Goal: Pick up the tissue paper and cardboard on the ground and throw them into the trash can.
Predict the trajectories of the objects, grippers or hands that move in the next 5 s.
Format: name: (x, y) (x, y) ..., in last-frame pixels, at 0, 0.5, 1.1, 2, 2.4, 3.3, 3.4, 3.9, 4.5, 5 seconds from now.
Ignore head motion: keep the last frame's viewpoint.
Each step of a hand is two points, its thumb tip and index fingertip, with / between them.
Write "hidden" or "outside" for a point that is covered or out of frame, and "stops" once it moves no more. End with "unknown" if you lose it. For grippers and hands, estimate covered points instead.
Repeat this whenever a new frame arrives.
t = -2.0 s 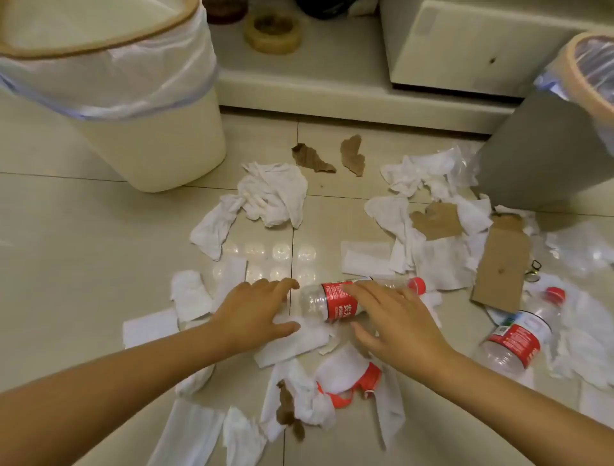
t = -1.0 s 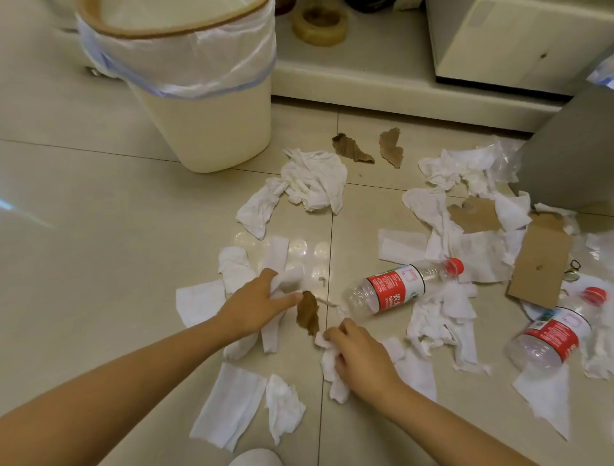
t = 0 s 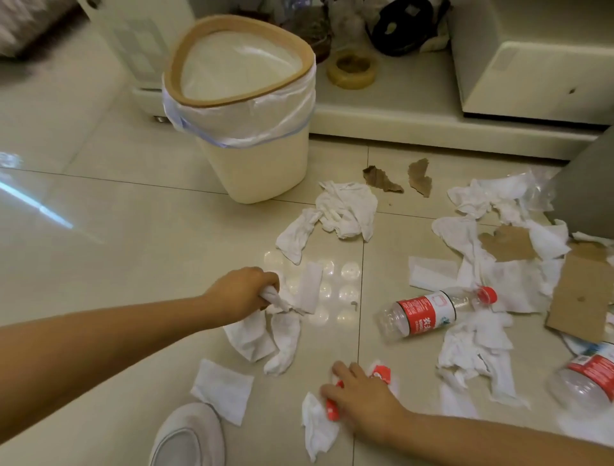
white tissues with cardboard scrap: (272, 298) (275, 194) (228, 63) hidden hidden hidden hidden hidden hidden hidden
tissue with red wrapper: (357, 392) (294, 220) (233, 37) hidden hidden hidden hidden hidden hidden hidden
large crumpled white tissue: (343, 209) (343, 209) (343, 209) (343, 209) (339, 204) (301, 217) (303, 208) (303, 62) (244, 77) hidden
left hand: (268, 299)/(272, 295) (285, 185)/(288, 185) (231, 47)/outside (306, 212)/(319, 180) (297, 237)/(341, 207) (277, 212)/(288, 204) (283, 206)/(292, 194) (271, 52)/(273, 49) (229, 65)/(210, 30) (291, 67)/(291, 60)
right hand: (350, 430)/(334, 402) (304, 219)/(290, 217) (235, 7)/outside (335, 207)/(332, 182) (341, 232)/(345, 196) (313, 221)/(309, 213) (314, 208)/(309, 200) (300, 52)/(301, 50) (251, 29)/(258, 31) (311, 79)/(313, 81)

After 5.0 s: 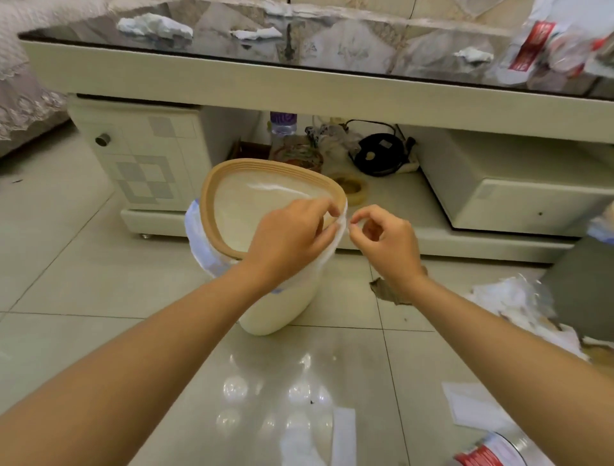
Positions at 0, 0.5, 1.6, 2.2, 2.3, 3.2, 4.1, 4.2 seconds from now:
dark corrugated cardboard scrap: (387, 291) (387, 291) (424, 299) (431, 302) (423, 294) (288, 171) (249, 237) hidden
torn brown cardboard scrap: (424, 285) (424, 285) (449, 287) (455, 310) (447, 297) (329, 95) hidden hidden
left hand: (339, 220)/(335, 211) (391, 285)/(387, 269) (420, 295)/(423, 291) (430, 300)/(433, 295) (424, 293)/(426, 288) (296, 141)/(279, 139) (246, 196)/(246, 168) (261, 192)/(259, 172)
right hand: (350, 225)/(352, 225) (425, 282)/(423, 277) (454, 289)/(444, 285) (467, 321)/(463, 320) (458, 308)/(455, 306) (320, 120)/(327, 110) (296, 184)/(285, 169) (289, 186)/(283, 175)

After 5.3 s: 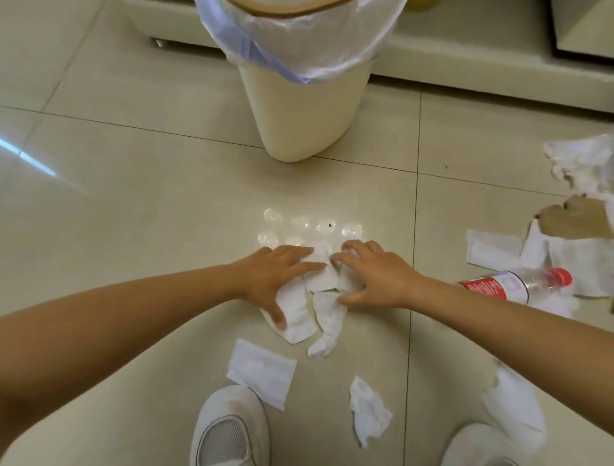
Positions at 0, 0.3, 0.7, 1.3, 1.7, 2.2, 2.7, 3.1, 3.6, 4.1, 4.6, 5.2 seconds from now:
bunch of white tissue sheets: (315, 293) (305, 317) (297, 320) (334, 227) outside outside hidden hidden hidden hidden hidden hidden
left hand: (288, 322)/(321, 260) (273, 364)/(317, 282) (269, 329)/(292, 309) (301, 216)/(316, 211) outside outside outside (514, 27)/(502, 38) outside outside (587, 277)/(592, 228) (592, 227)/(578, 229)
right hand: (338, 298)/(332, 257) (323, 348)/(317, 284) (339, 331)/(334, 323) (350, 229)/(345, 217) outside outside outside (561, 52)/(573, 42) outside outside outside outside

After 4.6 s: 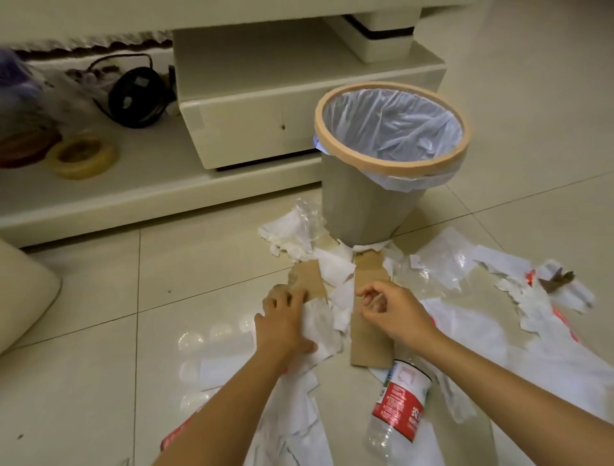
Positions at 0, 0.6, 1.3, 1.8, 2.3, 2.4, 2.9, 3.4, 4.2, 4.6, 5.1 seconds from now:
tissues with brown cardboard piece: (312, 307) (310, 299) (231, 284) (190, 279) (164, 301) (156, 307) (87, 312) outside outside outside hidden
flat folded white tissue: (221, 367) (221, 367) (221, 367) (221, 367) (221, 367) (222, 366) (194, 351) (15, 266) outside hidden hidden
left hand: (316, 342)/(304, 293) (292, 298)/(285, 304) (216, 277)/(225, 275) (169, 273)/(188, 276) (139, 290)/(160, 294) (131, 299)/(152, 304) (53, 300)/(80, 316) outside outside outside outside
right hand: (361, 309)/(356, 296) (348, 306)/(344, 295) (296, 292)/(303, 260) (252, 311)/(250, 269) (233, 366)/(231, 337) (233, 377)/(226, 344) (204, 354)/(195, 350) outside outside outside outside

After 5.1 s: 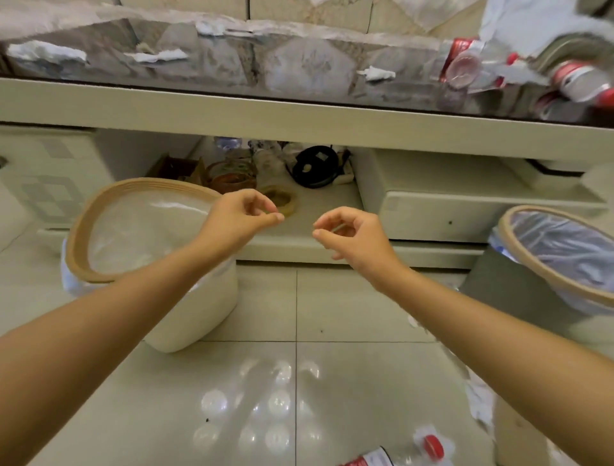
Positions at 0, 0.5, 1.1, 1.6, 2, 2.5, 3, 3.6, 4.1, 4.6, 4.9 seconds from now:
crumpled tissue with clear plastic: (434, 308) (434, 308) (444, 309) (423, 311) (405, 308) (373, 292) (282, 185) (159, 223) (147, 251) hidden hidden
small white tissue: (478, 359) (478, 359) (478, 359) (462, 356) (465, 360) (451, 318) (348, 234) (175, 192) hidden hidden hidden
left hand: (285, 217)/(278, 213) (427, 302)/(421, 299) (436, 332)/(458, 295) (422, 321)/(430, 309) (401, 324)/(409, 307) (370, 309)/(381, 291) (264, 194)/(281, 171) (137, 229)/(148, 194) (124, 215)/(142, 197) (293, 244)/(299, 233) (342, 294)/(349, 273)
right hand: (315, 232)/(315, 229) (487, 325)/(479, 310) (468, 372)/(467, 352) (460, 365)/(461, 338) (470, 376)/(458, 366) (449, 333)/(443, 331) (347, 248)/(345, 248) (185, 202)/(181, 208) (171, 224)/(163, 193) (292, 276)/(291, 241) (375, 324)/(378, 292)

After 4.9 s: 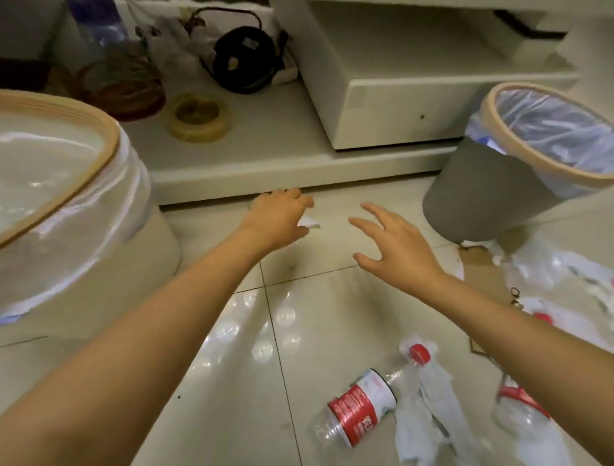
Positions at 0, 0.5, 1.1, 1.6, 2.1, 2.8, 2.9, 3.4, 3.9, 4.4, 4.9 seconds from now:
white tissue piece: (307, 221) (287, 213) (428, 347) (424, 357) (407, 339) (309, 228) (274, 211) outside outside outside outside
long crumpled white tissue: (429, 408) (429, 408) (429, 408) (414, 432) (409, 434) (368, 263) (328, 249) (146, 135) (14, 141) (14, 178) (23, 207)
left hand: (309, 225)/(313, 198) (301, 225)/(298, 210) (420, 341)/(437, 346) (416, 344)/(430, 343) (396, 323)/(409, 318) (295, 214)/(305, 195) (250, 195)/(260, 175) outside outside outside (232, 211)/(249, 197)
right hand: (354, 254)/(352, 215) (401, 316)/(398, 286) (454, 371)/(457, 335) (409, 435)/(440, 377) (410, 433)/(409, 401) (366, 261)/(361, 245) (321, 244)/(317, 228) (132, 138)/(150, 124) outside outside (268, 263)/(271, 227)

